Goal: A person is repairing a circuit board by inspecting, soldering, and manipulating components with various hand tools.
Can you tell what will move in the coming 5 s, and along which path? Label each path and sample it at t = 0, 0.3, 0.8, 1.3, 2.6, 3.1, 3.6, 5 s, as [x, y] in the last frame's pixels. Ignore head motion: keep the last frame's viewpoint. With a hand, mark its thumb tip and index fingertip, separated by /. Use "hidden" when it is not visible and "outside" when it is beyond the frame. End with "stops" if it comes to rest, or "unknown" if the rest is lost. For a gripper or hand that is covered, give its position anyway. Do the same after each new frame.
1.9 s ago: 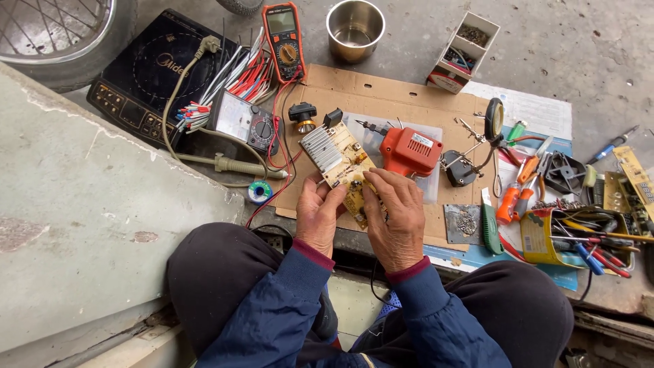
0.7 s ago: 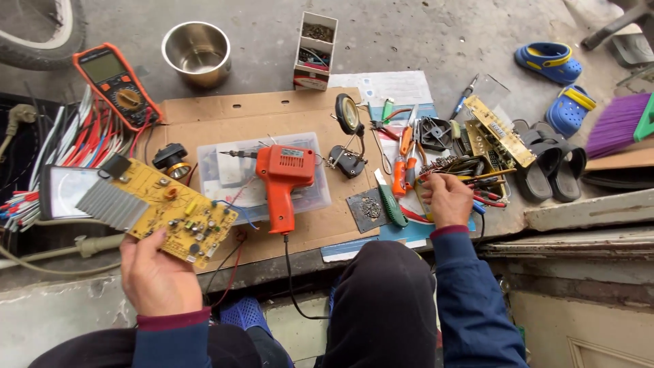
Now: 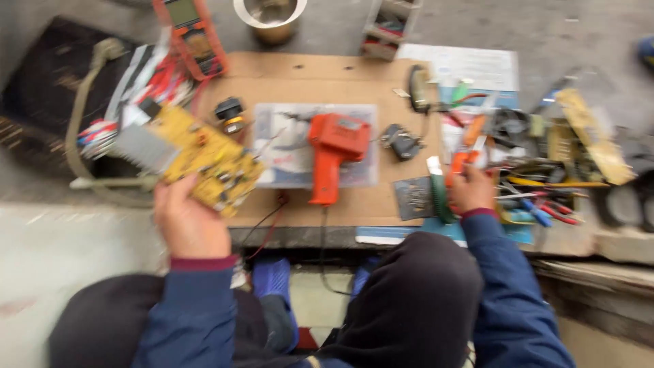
yellow circuit board with heatsink: [194, 158] [206, 157] [210, 157] [212, 159] [216, 161] [216, 165] [225, 163] [216, 164]
yellow tin of hand tools: [531, 189] [531, 189] [531, 189] [531, 189] [531, 189] [523, 209] [536, 199] [532, 188]
left hand: [195, 172]/[176, 158] [203, 183]/[193, 158] [205, 181]/[198, 163] [205, 182]/[198, 177] [206, 179]/[212, 164] [208, 180]/[215, 166] [215, 180]/[221, 162] [189, 138]/[205, 131]
right hand: [451, 179]/[454, 175] [452, 185]/[453, 182] [451, 184]/[456, 172] [448, 185]/[457, 170] [534, 229]/[518, 242] [518, 239]/[506, 242] [568, 240]/[555, 231] [554, 222]/[554, 224]

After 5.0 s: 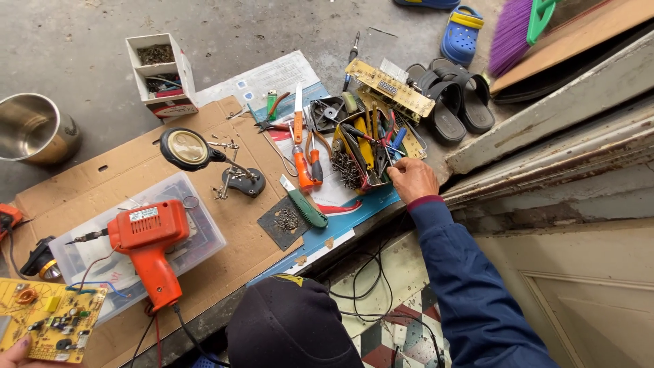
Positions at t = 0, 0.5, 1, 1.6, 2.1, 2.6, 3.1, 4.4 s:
yellow circuit board with heatsink: [43, 319] [34, 319] [20, 324] [9, 336] outside outside outside [56, 287]
helping-hands magnifier stand: [220, 168] [220, 168] [220, 168] [188, 142] [151, 129] [142, 149] stops
steel ring-handled forceps: hidden hidden hidden [153, 206] [153, 206] [153, 206] [176, 198] [66, 278]
left hand: outside/[5, 294] [29, 347]/[37, 320] [17, 351]/[19, 322] outside outside outside outside [58, 296]/[38, 290]
right hand: [390, 172]/[394, 172] [384, 169]/[396, 168] [294, 182]/[294, 168] [204, 129]/[211, 132] [167, 116]/[144, 102] [161, 135]/[136, 103] [205, 200]/[197, 191] [140, 217]/[118, 215]

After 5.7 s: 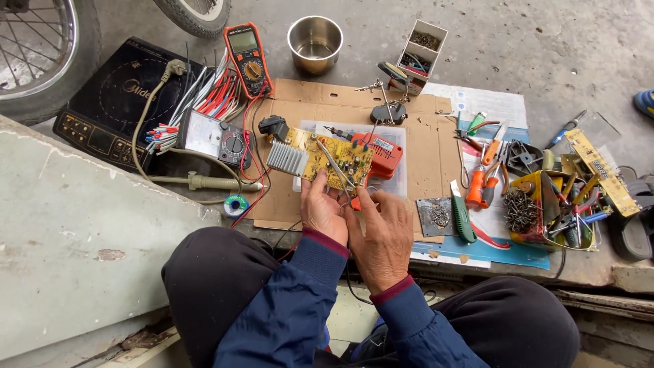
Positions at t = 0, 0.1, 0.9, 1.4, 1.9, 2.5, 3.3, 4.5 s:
yellow circuit board with heatsink: [323, 158] [323, 159] [336, 172] [337, 169] [338, 172] [335, 171] [339, 172] [339, 178]
steel ring-handled forceps: [338, 170] [338, 170] [371, 216] [360, 219] [357, 218] [353, 219] [364, 214] [366, 214]
left hand: [323, 166]/[315, 166] [324, 166]/[315, 165] [325, 177]/[327, 166] [334, 179]/[334, 169] [338, 181]/[337, 174] [336, 181]/[336, 174] [336, 180]/[338, 173] [338, 185]/[336, 175]
right hand: [348, 209]/[356, 189] [346, 211]/[356, 189] [372, 243]/[354, 244] [361, 252]/[349, 252] [350, 258]/[347, 247] [348, 261]/[344, 242] [393, 239]/[383, 252] [402, 224]/[358, 234]

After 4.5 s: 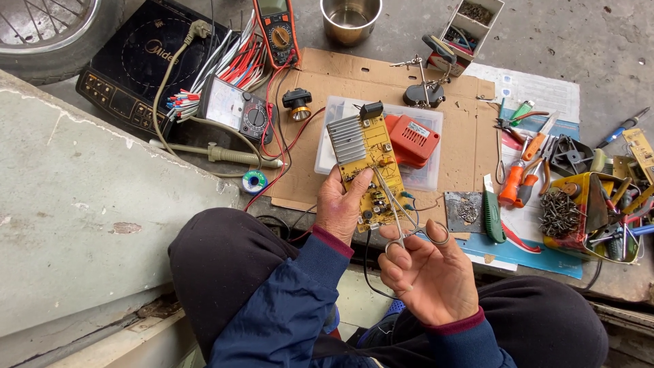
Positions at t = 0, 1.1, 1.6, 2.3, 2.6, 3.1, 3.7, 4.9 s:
left hand: [367, 175]/[365, 164] [367, 177]/[356, 157] stops
right hand: [434, 222]/[386, 228] [416, 234]/[367, 239] [416, 235]/[366, 236] [424, 230]/[377, 237] [431, 225]/[386, 234] [432, 223]/[389, 231] [432, 223]/[388, 233] [417, 235]/[372, 242]

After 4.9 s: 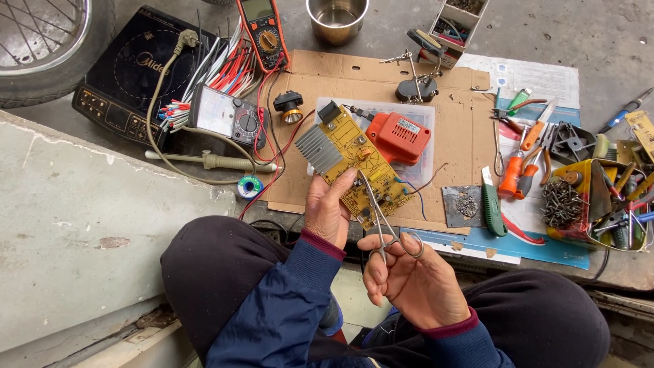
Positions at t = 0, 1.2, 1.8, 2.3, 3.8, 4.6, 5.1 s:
yellow circuit board with heatsink: [354, 166] [349, 169] [365, 169] [360, 165] [388, 176] [326, 139] [322, 141]
orange soldering gun: [399, 138] [399, 138] [399, 138] [399, 138] [399, 138] [399, 138] [429, 149]
steel ring-handled forceps: [380, 215] [388, 210] [484, 168] [459, 144] [473, 166] stops
left hand: [349, 177]/[343, 158] [342, 175]/[339, 163] [350, 170]/[344, 164] [352, 168]/[346, 157] [365, 187]/[384, 160] [338, 143]/[323, 140] [330, 145]/[323, 154]
right hand: [407, 234]/[362, 243] [403, 246]/[361, 245] [477, 151]/[476, 158] [445, 167]/[454, 167] [419, 177]/[406, 172] [390, 171]/[387, 194] [412, 169]/[404, 185]

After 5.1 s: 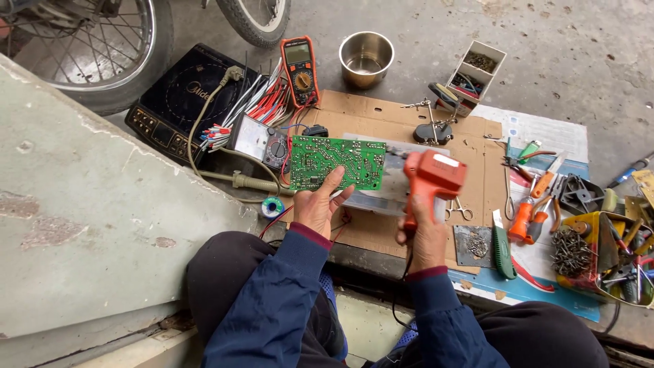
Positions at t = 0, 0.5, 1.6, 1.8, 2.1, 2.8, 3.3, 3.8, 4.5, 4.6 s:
yellow circuit board with heatsink: [337, 164] [341, 168] [356, 170] [357, 171] [356, 172] [358, 171] [395, 202] [396, 204] [397, 211] [397, 211]
orange soldering gun: [433, 178] [529, 238] [452, 233] [453, 232] [451, 233] [464, 230] [491, 222] stops
left hand: [344, 167]/[337, 175] [339, 177]/[338, 181] [349, 179]/[354, 178] [349, 180]/[354, 177] [349, 180]/[353, 177] [351, 179]/[355, 179] [390, 217]/[391, 190] [392, 219]/[394, 195] [390, 213]/[396, 202] [390, 214]/[395, 203]
right hand: [417, 195]/[409, 209] [462, 229]/[481, 208] [407, 241]/[417, 228] [409, 240]/[419, 227] [407, 242]/[418, 228] [417, 235]/[423, 225] [448, 223]/[454, 213] [447, 223]/[454, 212] [452, 219]/[458, 211] [453, 218]/[457, 211]

